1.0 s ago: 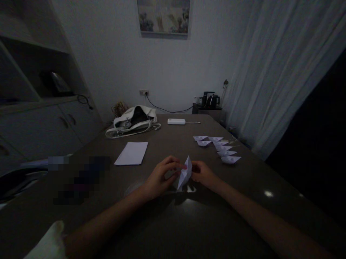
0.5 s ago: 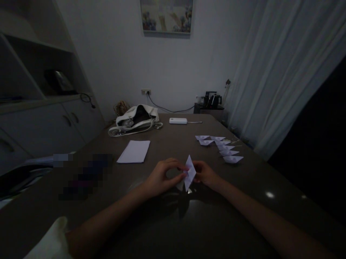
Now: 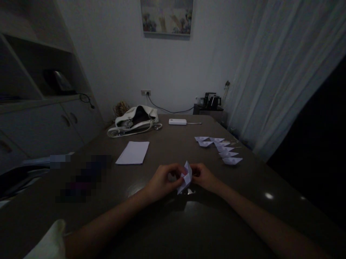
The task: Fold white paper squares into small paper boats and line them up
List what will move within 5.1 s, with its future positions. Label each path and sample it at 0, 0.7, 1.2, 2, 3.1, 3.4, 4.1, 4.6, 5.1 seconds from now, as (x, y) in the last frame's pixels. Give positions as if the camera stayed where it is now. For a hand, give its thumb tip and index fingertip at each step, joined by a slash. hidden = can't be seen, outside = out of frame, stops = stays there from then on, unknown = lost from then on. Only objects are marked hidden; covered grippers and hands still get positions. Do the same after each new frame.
white paper boat: (186, 178) (185, 177) (184, 181) (185, 174) (181, 165) stops
left hand: (184, 179)/(185, 176) (184, 180)/(188, 173) (181, 182)/(183, 184) (181, 175)/(186, 177) (184, 173)/(182, 171) (183, 173)/(183, 171) (184, 175)/(184, 172) (183, 173)/(183, 171) (184, 172)/(182, 169)
right hand: (183, 180)/(181, 177) (183, 179)/(181, 175) (182, 183)/(178, 176) (186, 176)/(184, 173) (183, 173)/(183, 168) (183, 174)/(185, 172) (183, 175)/(186, 173) (184, 175)/(188, 172) (184, 173)/(185, 169)

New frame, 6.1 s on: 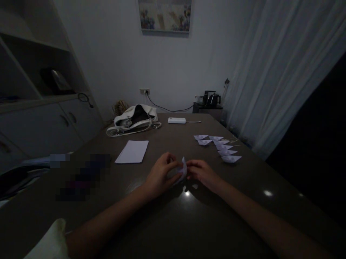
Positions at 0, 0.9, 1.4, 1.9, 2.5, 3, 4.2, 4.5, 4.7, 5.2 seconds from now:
white paper boat: (183, 170) (180, 166) (181, 163) (181, 162) (206, 142) (206, 144) (202, 143) stops
left hand: (182, 174)/(184, 167) (177, 169)/(180, 167) (177, 168)/(179, 167) (175, 165)/(178, 164) (174, 164)/(176, 167) (172, 165)/(174, 168) (171, 166)/(175, 168) (171, 166)/(175, 168) stops
right hand: (185, 167)/(184, 167) (189, 166)/(188, 167) (190, 167)/(188, 166) (191, 168)/(189, 167) (217, 142)/(216, 142) (216, 146)/(213, 144) (206, 146)/(207, 148) stops

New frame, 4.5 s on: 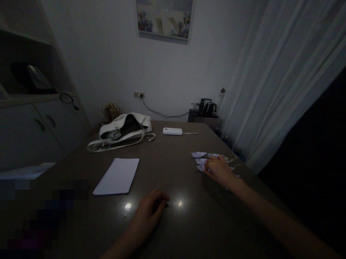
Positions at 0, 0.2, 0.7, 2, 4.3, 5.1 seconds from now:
white paper sheet: (118, 176) (118, 176) (118, 176) (118, 176) hidden (161, 173)
left hand: (165, 201)/(170, 203) (165, 201)/(169, 203) (164, 203)/(169, 203) (161, 213)/(166, 207) (146, 193)/(153, 187) (147, 184)/(149, 174)

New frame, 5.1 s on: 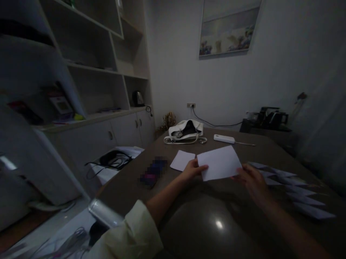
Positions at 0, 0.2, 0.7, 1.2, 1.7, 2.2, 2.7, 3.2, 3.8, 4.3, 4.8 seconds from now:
white paper sheet: (219, 163) (217, 177) (219, 186) (226, 202) (234, 210) (235, 212) stops
left hand: (209, 166)/(207, 163) (208, 169)/(206, 168) (209, 175)/(206, 169) (216, 192)/(218, 185) (223, 206)/(231, 207) (225, 209)/(233, 209) (225, 211)/(233, 210) (225, 212)/(233, 211) (225, 213)/(234, 213) (219, 207)/(232, 212) (215, 205)/(233, 214)
right hand: (235, 168)/(236, 169) (231, 178)/(228, 178) (226, 190)/(231, 190) (234, 192)/(232, 192) (235, 194)/(233, 195) (232, 194)/(229, 191) (232, 196)/(228, 192) (232, 197)/(226, 191) (233, 197)/(227, 192) (234, 199)/(232, 197) (233, 203)/(231, 200)

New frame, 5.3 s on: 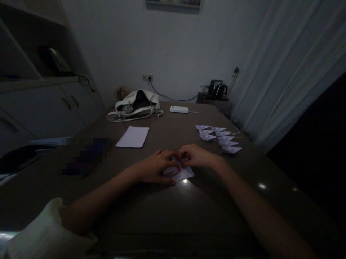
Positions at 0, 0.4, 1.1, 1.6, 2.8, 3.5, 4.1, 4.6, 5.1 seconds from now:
left hand: (174, 185)/(181, 172) (171, 176)/(180, 168) (171, 176)/(181, 170) (171, 175)/(182, 168) (172, 175)/(181, 170) (172, 176)/(182, 170) (174, 173)/(181, 168) (173, 168)/(179, 163) (174, 168)/(181, 163)
right hand: (183, 165)/(181, 163) (182, 163)/(179, 160) (183, 163)/(179, 160) (182, 164)/(180, 160) (182, 164)/(179, 160) (182, 163)/(178, 160) (183, 164)/(178, 161) (198, 134)/(212, 124) (196, 139)/(201, 129)

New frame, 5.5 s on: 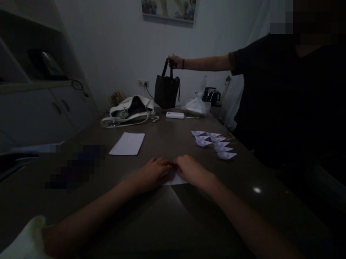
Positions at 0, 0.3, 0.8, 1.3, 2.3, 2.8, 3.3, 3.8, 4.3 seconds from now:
white paper sheet: (172, 176) (173, 176) (173, 176) (169, 175) (166, 176) (165, 176) (167, 176) (172, 173) (171, 174)
left hand: (171, 177)/(176, 172) (171, 176)/(175, 172) (170, 177)/(174, 170) (170, 177)/(165, 166) (170, 175)/(160, 159) (170, 175)/(161, 160) (164, 165)/(160, 159) (159, 167)/(165, 162) (165, 171)/(167, 165)
right hand: (180, 167)/(173, 168) (179, 166)/(172, 167) (174, 162)/(174, 165) (173, 161)/(173, 162) (167, 158)/(169, 155) (165, 160)/(168, 155) (164, 162)/(168, 154) (181, 156)/(174, 158) (171, 164)/(170, 162)

